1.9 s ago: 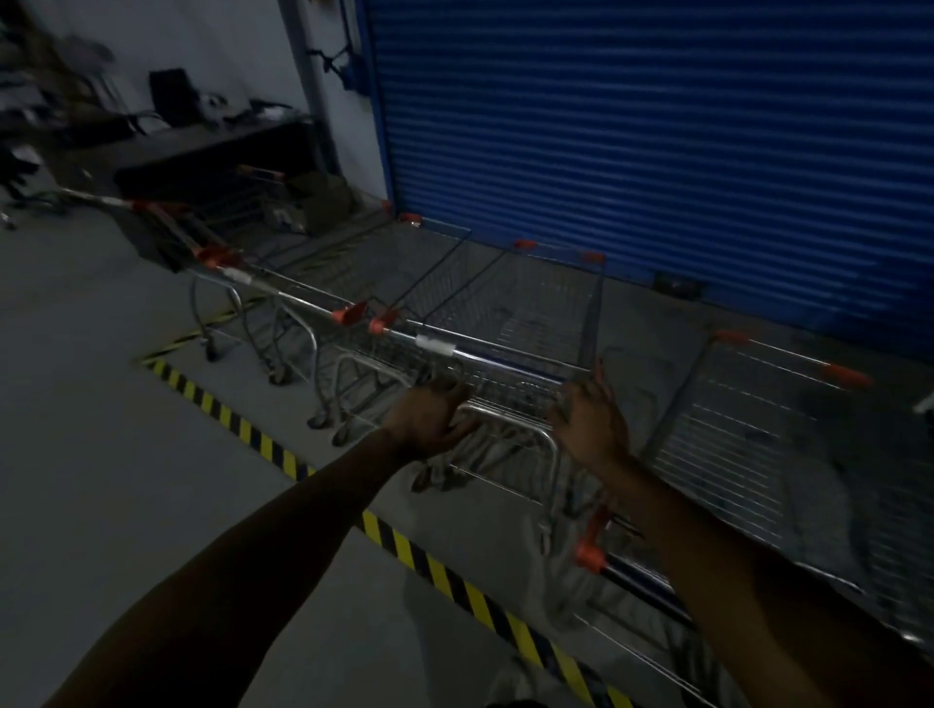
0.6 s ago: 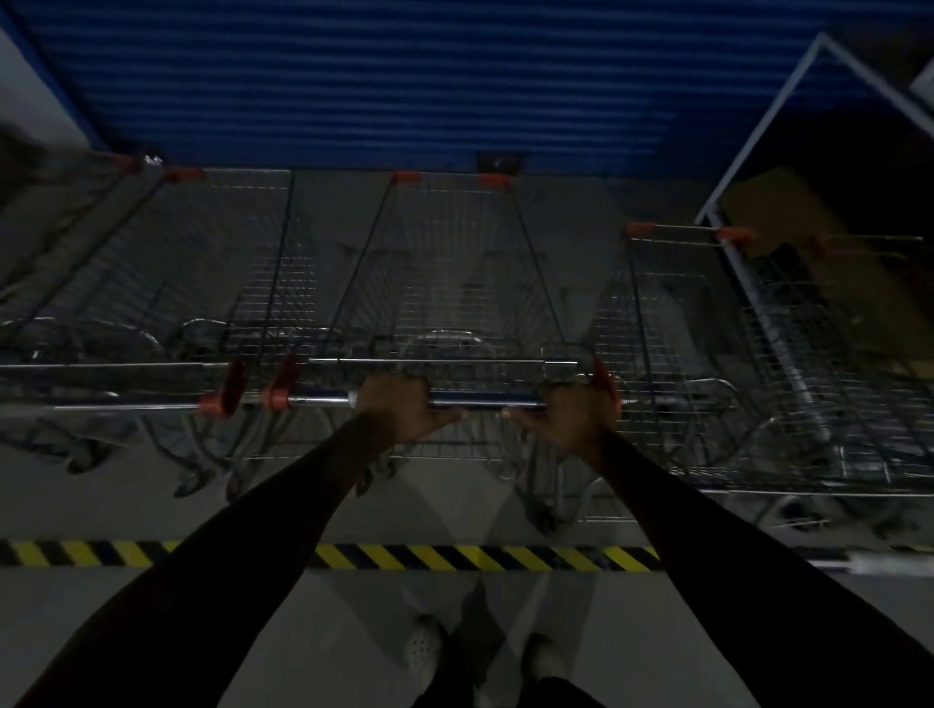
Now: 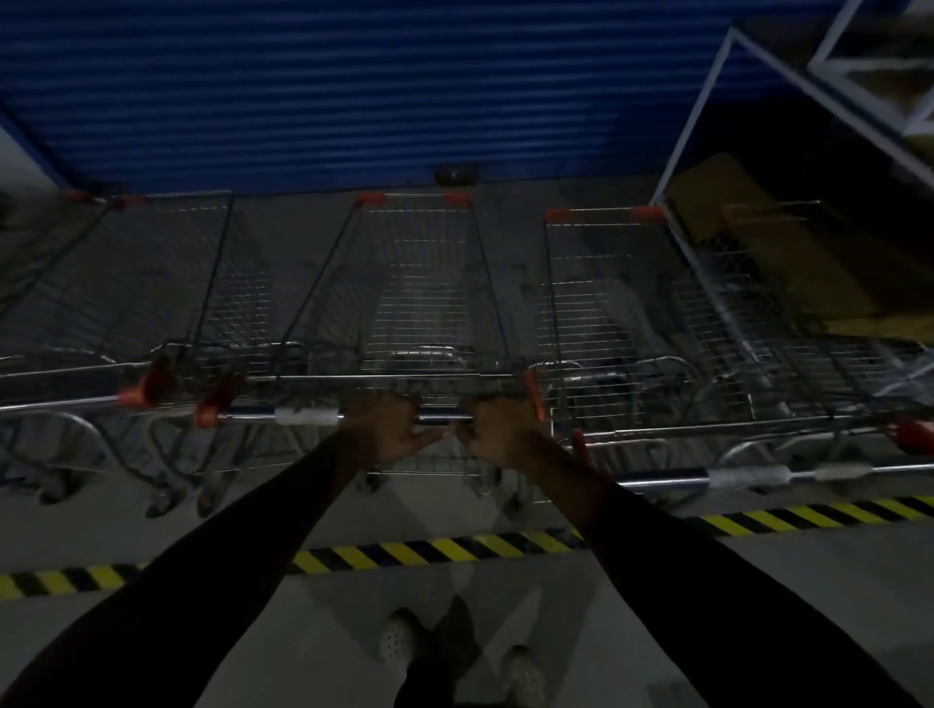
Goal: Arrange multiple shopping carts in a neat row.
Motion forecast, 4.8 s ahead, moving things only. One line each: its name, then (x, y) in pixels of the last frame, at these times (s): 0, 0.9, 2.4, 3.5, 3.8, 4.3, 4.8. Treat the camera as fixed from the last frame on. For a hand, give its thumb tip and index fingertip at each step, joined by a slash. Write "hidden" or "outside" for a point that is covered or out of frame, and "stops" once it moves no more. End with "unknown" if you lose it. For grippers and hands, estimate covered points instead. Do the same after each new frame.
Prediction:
wire shopping cart with orange corners: (401, 314) (428, 337) (432, 357) (430, 357) (431, 359) (429, 356) (416, 361)
left hand: (453, 433)/(416, 416) (515, 456)/(454, 459) (529, 494)/(460, 496) (526, 500)/(472, 477) (524, 497)/(468, 464) (418, 492)/(368, 473) (298, 502)/(288, 492)
right hand: (452, 422)/(462, 403) (610, 435)/(618, 447) (622, 428)/(626, 444) (622, 434)/(625, 440) (611, 428)/(626, 451) (523, 414)/(531, 418) (378, 459)/(399, 469)

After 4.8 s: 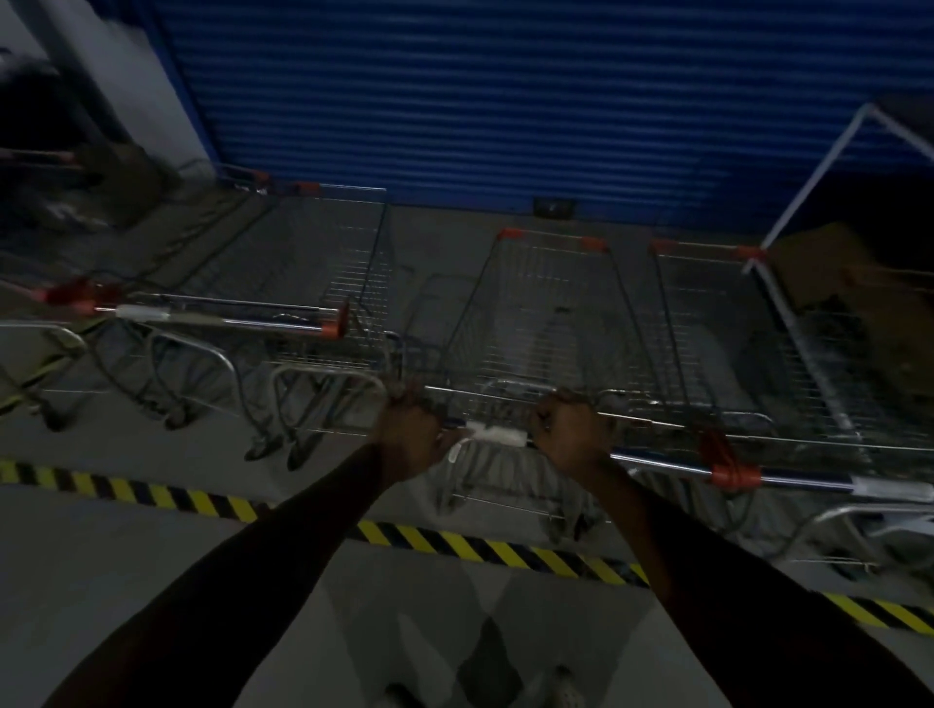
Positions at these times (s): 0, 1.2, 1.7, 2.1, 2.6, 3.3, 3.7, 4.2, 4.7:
wire shopping cart with orange corners: (543, 350) (552, 339) (552, 339) (552, 339) (552, 339) (552, 339) (552, 339) (552, 339) (569, 342)
wire shopping cart with one orange front corner: (299, 270) (284, 261) (287, 273) (294, 282) (311, 302) (310, 307) (305, 308) (300, 308) (298, 307)
left hand: (472, 427)/(444, 427) (213, 308)/(205, 298) (191, 324)/(212, 302) (187, 347)/(227, 313) (206, 382)/(245, 339) (210, 398)/(242, 350) (208, 398)/(243, 354) stops
right hand: (533, 411)/(541, 427) (256, 293)/(276, 291) (284, 309)/(315, 316) (296, 332)/(319, 337) (319, 358)/(341, 376) (332, 373)/(341, 386) (333, 367)/(344, 385) (348, 373)/(368, 378) (385, 387)/(408, 401)

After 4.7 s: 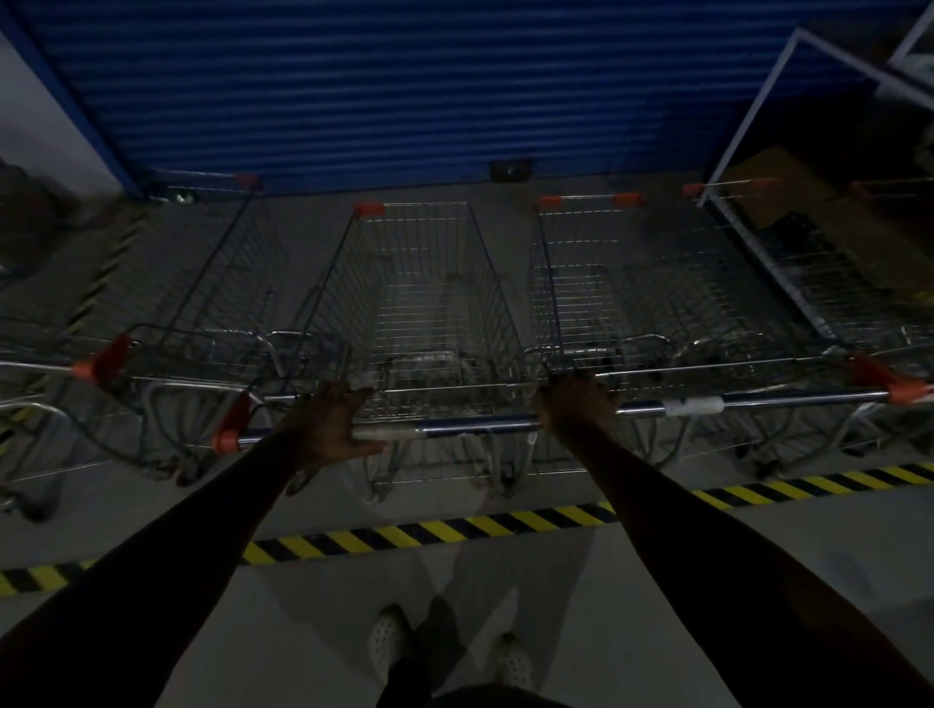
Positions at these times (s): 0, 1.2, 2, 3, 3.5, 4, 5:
wire shopping cart with one orange front corner: (409, 321) (412, 327) (413, 328) (426, 330) (457, 329) stops
wire shopping cart with one orange front corner: (128, 280) (128, 280) (128, 280) (128, 280) (128, 280) (128, 292) (184, 279)
left hand: (391, 444)/(372, 392) (402, 462)/(379, 404) (402, 464)/(375, 399) (387, 466)/(360, 410) (50, 465)/(39, 414) outside outside
right hand: (546, 386)/(563, 394) (562, 400)/(580, 400) (547, 403)/(565, 405) (545, 400)/(556, 384) (166, 443)/(188, 384) outside/(31, 347) (142, 337)/(168, 340)

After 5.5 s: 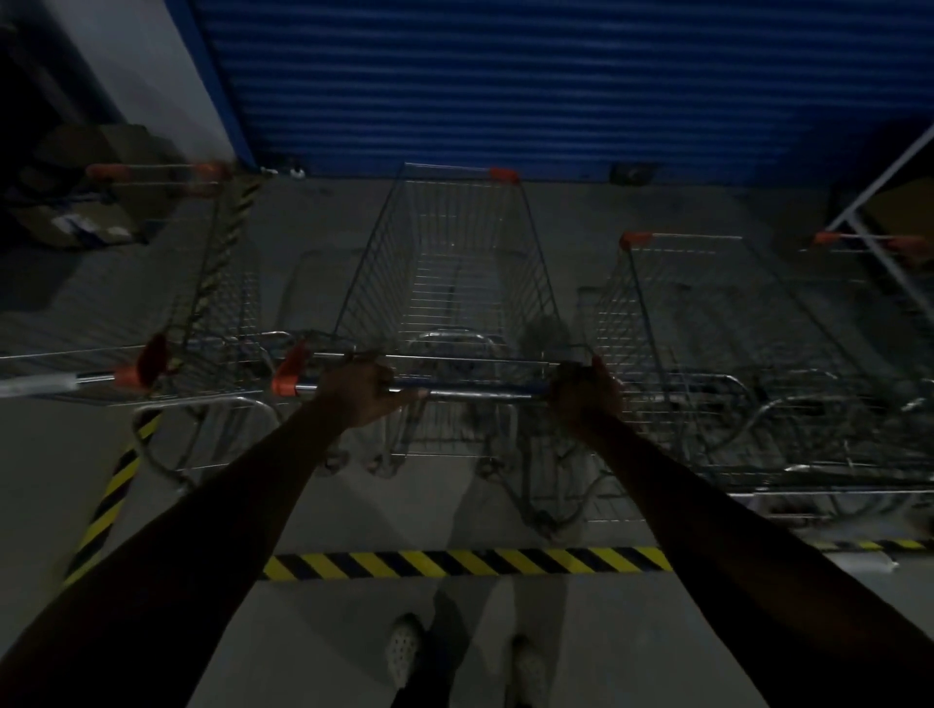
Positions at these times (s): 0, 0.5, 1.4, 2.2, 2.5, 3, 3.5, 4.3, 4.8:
wire shopping cart with one orange front corner: (452, 289) (452, 322) (484, 353) (485, 356) (479, 354) (485, 358) (481, 356) (486, 354) (494, 355)
left hand: (422, 391)/(393, 396) (479, 477)/(421, 470) (482, 552)/(425, 532) (504, 582)/(448, 548) (483, 567)/(428, 548) (498, 583)/(433, 565) (502, 590)/(441, 565) (433, 561)/(387, 535) (449, 566)/(390, 578)
right hand: (554, 390)/(564, 388) (603, 412)/(615, 422) (647, 512)/(646, 484) (661, 511)/(682, 478) (667, 522)/(674, 486) (688, 535)/(678, 480) (678, 526)/(680, 500) (651, 542)/(646, 518) (583, 565)/(590, 527)

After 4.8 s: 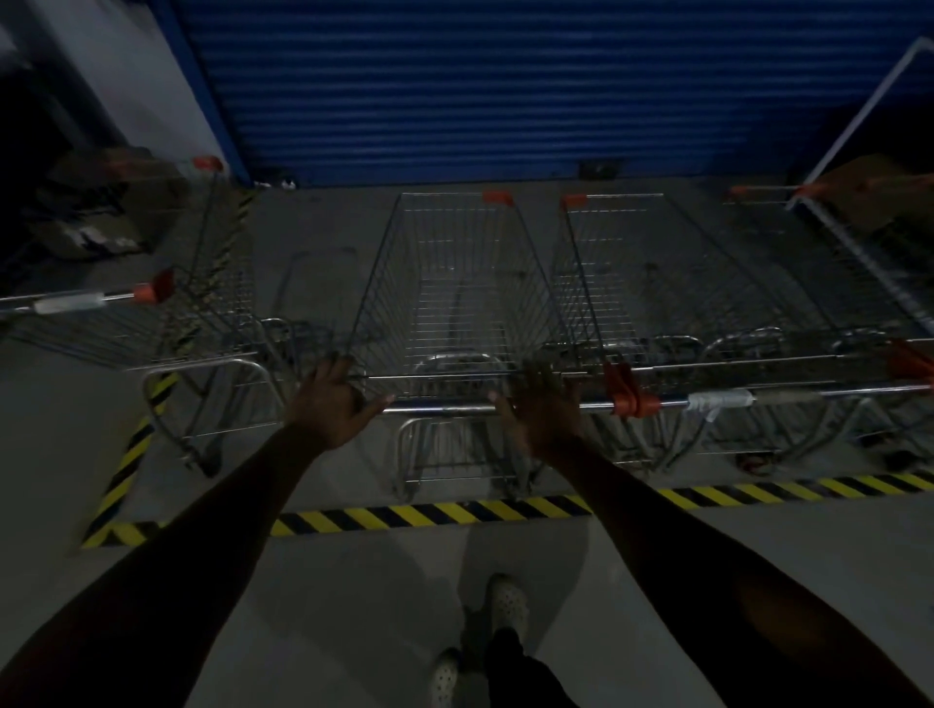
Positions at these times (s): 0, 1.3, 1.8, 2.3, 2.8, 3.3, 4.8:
wire shopping cart with one orange front corner: (458, 307) (478, 309) stops
wire shopping cart with orange corners: (124, 251) (124, 251) (124, 251) (122, 257) (148, 264) (172, 271) (255, 300)
left hand: (392, 398)/(352, 429) (163, 392)/(145, 410) outside outside outside outside/(11, 297) (65, 389)/(102, 345)
right hand: (493, 393)/(509, 384) (293, 353)/(291, 322) (124, 341)/(128, 308) (52, 290)/(64, 262) (81, 281)/(105, 279) (111, 293)/(134, 285) (191, 353)/(231, 350)

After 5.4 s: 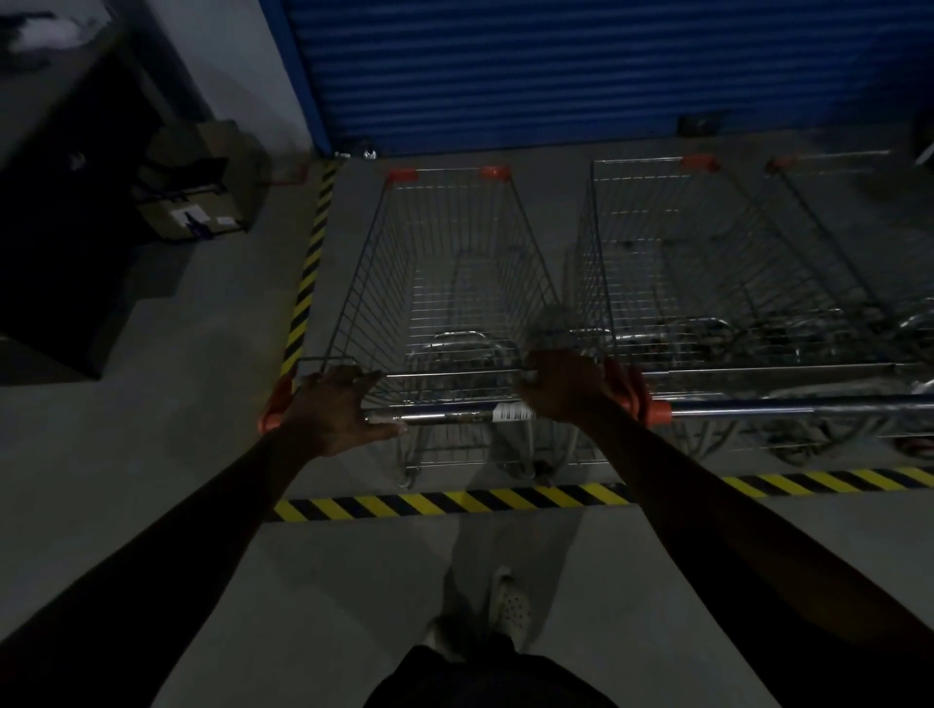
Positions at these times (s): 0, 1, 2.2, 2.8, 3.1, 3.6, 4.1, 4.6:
wire shopping cart with orange corners: (450, 302) (423, 326) (436, 326) (502, 323) (506, 322) (503, 320) (506, 320) (513, 322)
left hand: (404, 426)/(380, 370) (399, 455)/(375, 391) (483, 447)/(458, 399) (652, 437)/(603, 401) (640, 432)/(617, 417) (640, 429)/(614, 410) (639, 434)/(608, 415) (633, 432)/(604, 411)
right hand: (515, 372)/(533, 392) (520, 395)/(534, 397) (609, 379)/(617, 386) (639, 389)/(644, 397) (640, 387)/(637, 387) (642, 392)/(648, 395) (640, 405)/(646, 406) (639, 407)/(644, 393)

